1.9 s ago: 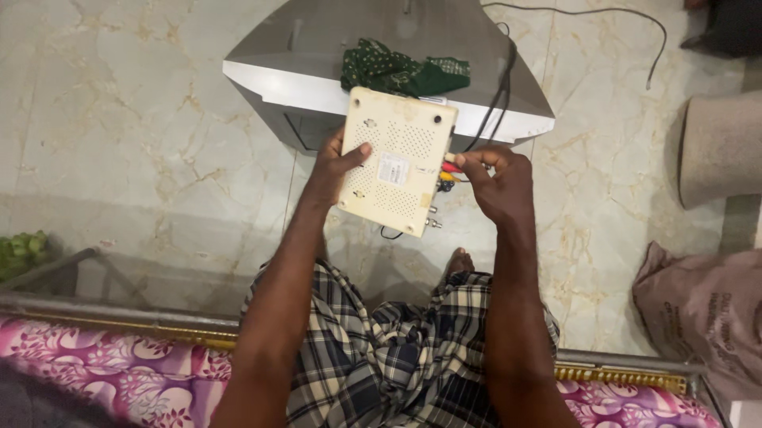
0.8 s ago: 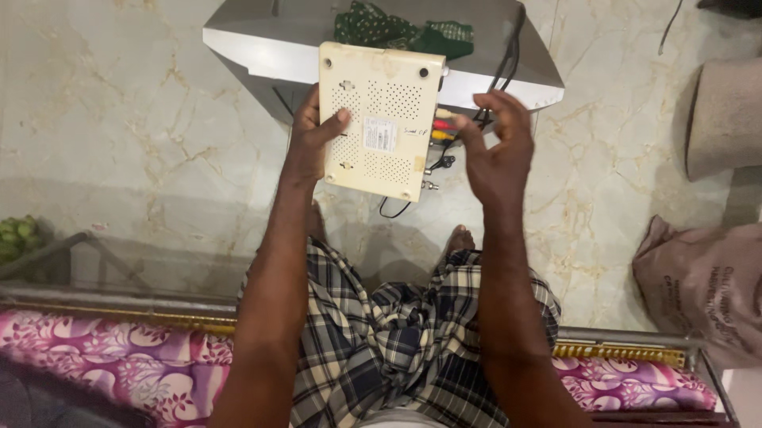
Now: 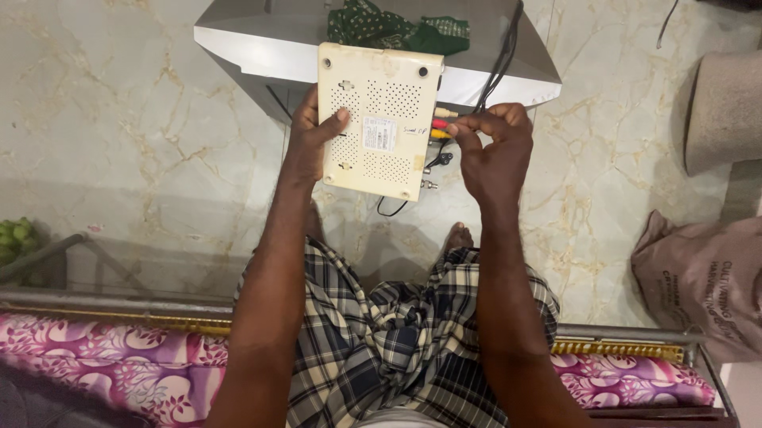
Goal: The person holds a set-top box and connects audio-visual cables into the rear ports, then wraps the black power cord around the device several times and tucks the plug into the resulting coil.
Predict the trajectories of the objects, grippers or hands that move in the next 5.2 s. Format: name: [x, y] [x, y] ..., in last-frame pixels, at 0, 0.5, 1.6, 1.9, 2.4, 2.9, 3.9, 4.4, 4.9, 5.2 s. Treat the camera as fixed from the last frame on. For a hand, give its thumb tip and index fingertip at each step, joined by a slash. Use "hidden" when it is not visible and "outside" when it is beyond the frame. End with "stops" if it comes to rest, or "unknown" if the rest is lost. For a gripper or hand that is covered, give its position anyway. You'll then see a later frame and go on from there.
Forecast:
cream set-top box: [377, 122] [374, 123] [367, 133] [362, 104] [352, 93] [367, 85] [382, 83] [376, 103] [445, 148] [457, 163]
black AV cable with red, yellow and white plugs: [458, 126] [458, 121] [451, 138] [484, 77] [441, 62] [409, 2] outside [349, 4] [441, 42] [450, 70]
left hand: [347, 113]/[345, 83] [343, 112]/[344, 84] [328, 119]/[342, 96] [322, 109]/[332, 85] [308, 100]/[328, 77] [332, 113]/[331, 84] [340, 129]/[340, 89] [339, 128]/[342, 99] [396, 146]/[397, 114] [405, 156]/[414, 126]
right hand: [450, 128]/[460, 121] [445, 140]/[457, 113] [489, 106]/[487, 94] [617, 105]/[608, 96] [438, 217]/[447, 208] [401, 154]/[389, 148] [414, 154]/[411, 141] [426, 184]/[427, 154] [429, 162]/[430, 148] [441, 175]/[444, 160]

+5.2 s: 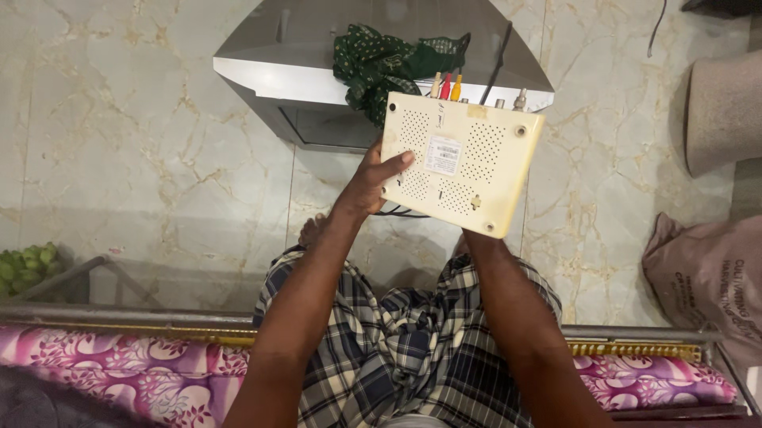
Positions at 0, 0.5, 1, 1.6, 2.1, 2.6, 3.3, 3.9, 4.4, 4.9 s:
cream set-top box: [460, 162] [461, 174] [463, 180] [464, 181] [421, 128] [402, 110] [396, 111] [396, 118] [393, 115] [410, 144]
black AV cable with red, yellow and white plugs: [448, 78] [457, 75] [465, 84] [467, 86] [397, 39] [369, 26] [371, 30] [390, 191] [409, 176] [426, 166]
left hand: [409, 157]/[416, 130] [408, 159]/[417, 137] [414, 166]/[419, 130] [413, 168]/[416, 127] [377, 135]/[360, 94] [363, 124]/[333, 82] [362, 124]/[326, 76] [365, 129]/[344, 98] [365, 126]/[349, 95] [391, 156]/[383, 120]
right hand: [445, 178]/[447, 164] [453, 181]/[456, 166] [453, 178]/[457, 162] [447, 179]/[453, 162] [422, 164]/[421, 151] [399, 185]/[399, 199] [398, 199]/[401, 211] [402, 213]/[402, 222] [431, 197]/[428, 201] [453, 147]/[461, 145]

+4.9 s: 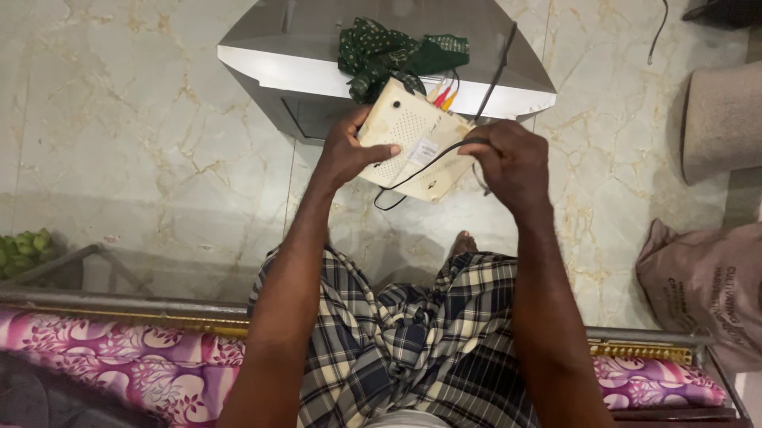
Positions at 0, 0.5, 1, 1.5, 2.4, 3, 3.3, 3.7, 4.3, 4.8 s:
cream set-top box: [417, 140] [428, 184] [430, 205] [440, 152] [429, 106] [412, 97] [415, 108] [422, 133] [420, 179] [431, 174]
black AV cable with red, yellow and white plugs: [433, 160] [430, 177] [418, 182] [406, 136] [395, 111] [385, 109] [404, 112] [411, 143] [414, 175] [390, 154]
left hand: [398, 151]/[390, 115] [397, 185]/[407, 140] [384, 196]/[408, 159] [388, 149]/[397, 112] [390, 116]/[384, 99] [381, 111]/[366, 92] [395, 123]/[371, 90] [399, 147]/[388, 103] [391, 179]/[402, 139] [376, 161]/[390, 120]
right hand: [461, 142]/[468, 141] [481, 115]/[487, 104] [469, 115]/[463, 110] [432, 174]/[430, 169] [407, 172]/[411, 165] [397, 180]/[391, 181] [408, 190]/[407, 199] [455, 176]/[458, 181] [484, 122]/[481, 116] [436, 143]/[431, 138]

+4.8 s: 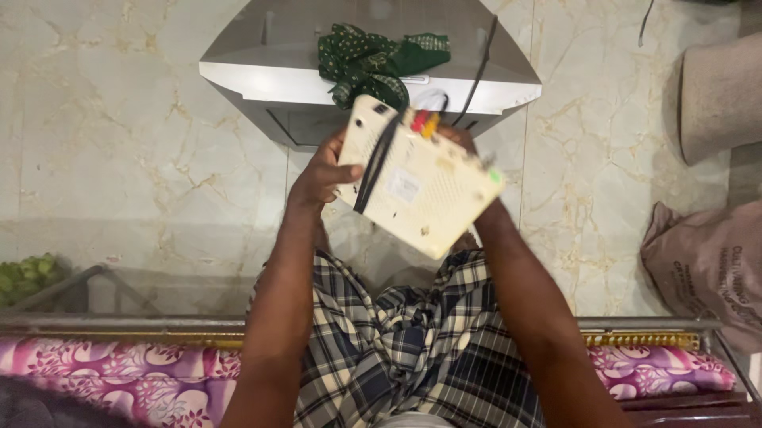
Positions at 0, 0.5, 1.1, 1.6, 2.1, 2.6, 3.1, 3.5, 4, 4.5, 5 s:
cream set-top box: [417, 178] [406, 127] [363, 81] [349, 76] [386, 112] [415, 169] [410, 224] [419, 166] [437, 136] hidden hidden
black AV cable with red, yellow and white plugs: [377, 159] [358, 126] [331, 101] [325, 99] [370, 118] [409, 172] [394, 205] [371, 146] [389, 138] [376, 130] [394, 138]
left hand: [360, 170]/[373, 127] [346, 130]/[354, 111] [321, 110]/[310, 83] [316, 105]/[304, 86] [365, 131]/[341, 94] [384, 181]/[388, 134] [368, 205]/[398, 173] [359, 154]/[370, 125] [386, 131]/[384, 99] unknown
right hand: [423, 146]/[418, 142] [413, 156]/[410, 148] [374, 180]/[365, 172] [376, 197]/[367, 194] [418, 177]/[412, 170] [461, 124]/[472, 120] [445, 137]/[440, 134] [414, 151]/[407, 145] [458, 117]/[431, 101] [416, 128]/[409, 118] [409, 128]/[405, 109]

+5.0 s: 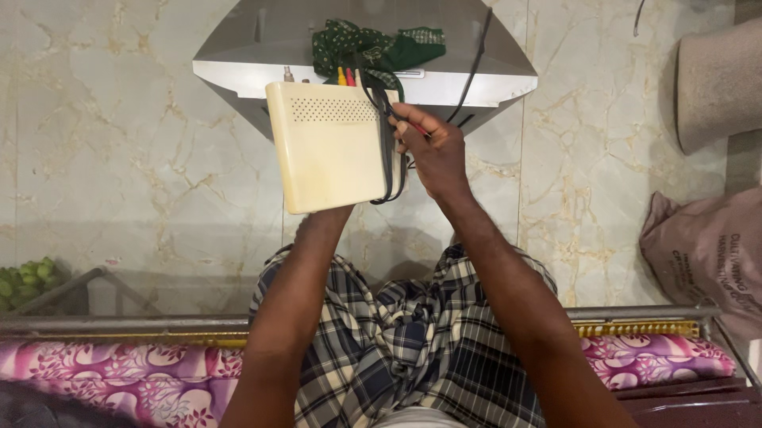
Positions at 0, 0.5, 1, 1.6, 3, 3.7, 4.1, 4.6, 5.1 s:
black AV cable with red, yellow and white plugs: [387, 137] [390, 137] [384, 123] [391, 137] [403, 146] [406, 143] stops
right hand: [401, 127]/[397, 107] [395, 128]/[403, 110] [382, 150]/[380, 118] [393, 136]/[399, 132] [394, 146]/[400, 139] [395, 147]/[402, 148] [397, 140]/[399, 142] [401, 141]/[401, 140] [401, 147]/[410, 139]

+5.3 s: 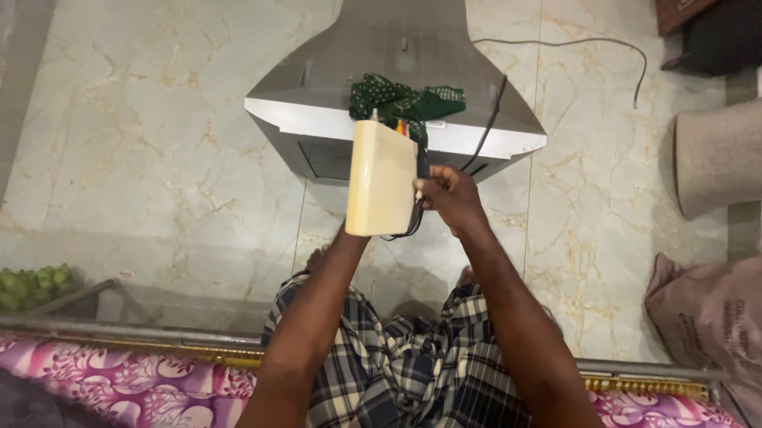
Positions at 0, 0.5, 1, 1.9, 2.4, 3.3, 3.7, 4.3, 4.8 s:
cream set-top box: hidden hidden hidden [376, 180] [409, 161] [411, 175] [410, 172] [409, 167] [384, 148]
black AV cable with red, yellow and white plugs: [421, 172] [423, 172] [418, 170] [421, 182] [459, 171] [431, 184] [435, 184] [434, 187] [405, 157]
right hand: [418, 183]/[419, 176] [420, 192]/[428, 174] [418, 181]/[438, 161] [419, 209]/[415, 193] [448, 202]/[456, 166] [465, 195]/[482, 187] [465, 196]/[485, 186] [453, 193]/[470, 199] [489, 166]/[527, 152]

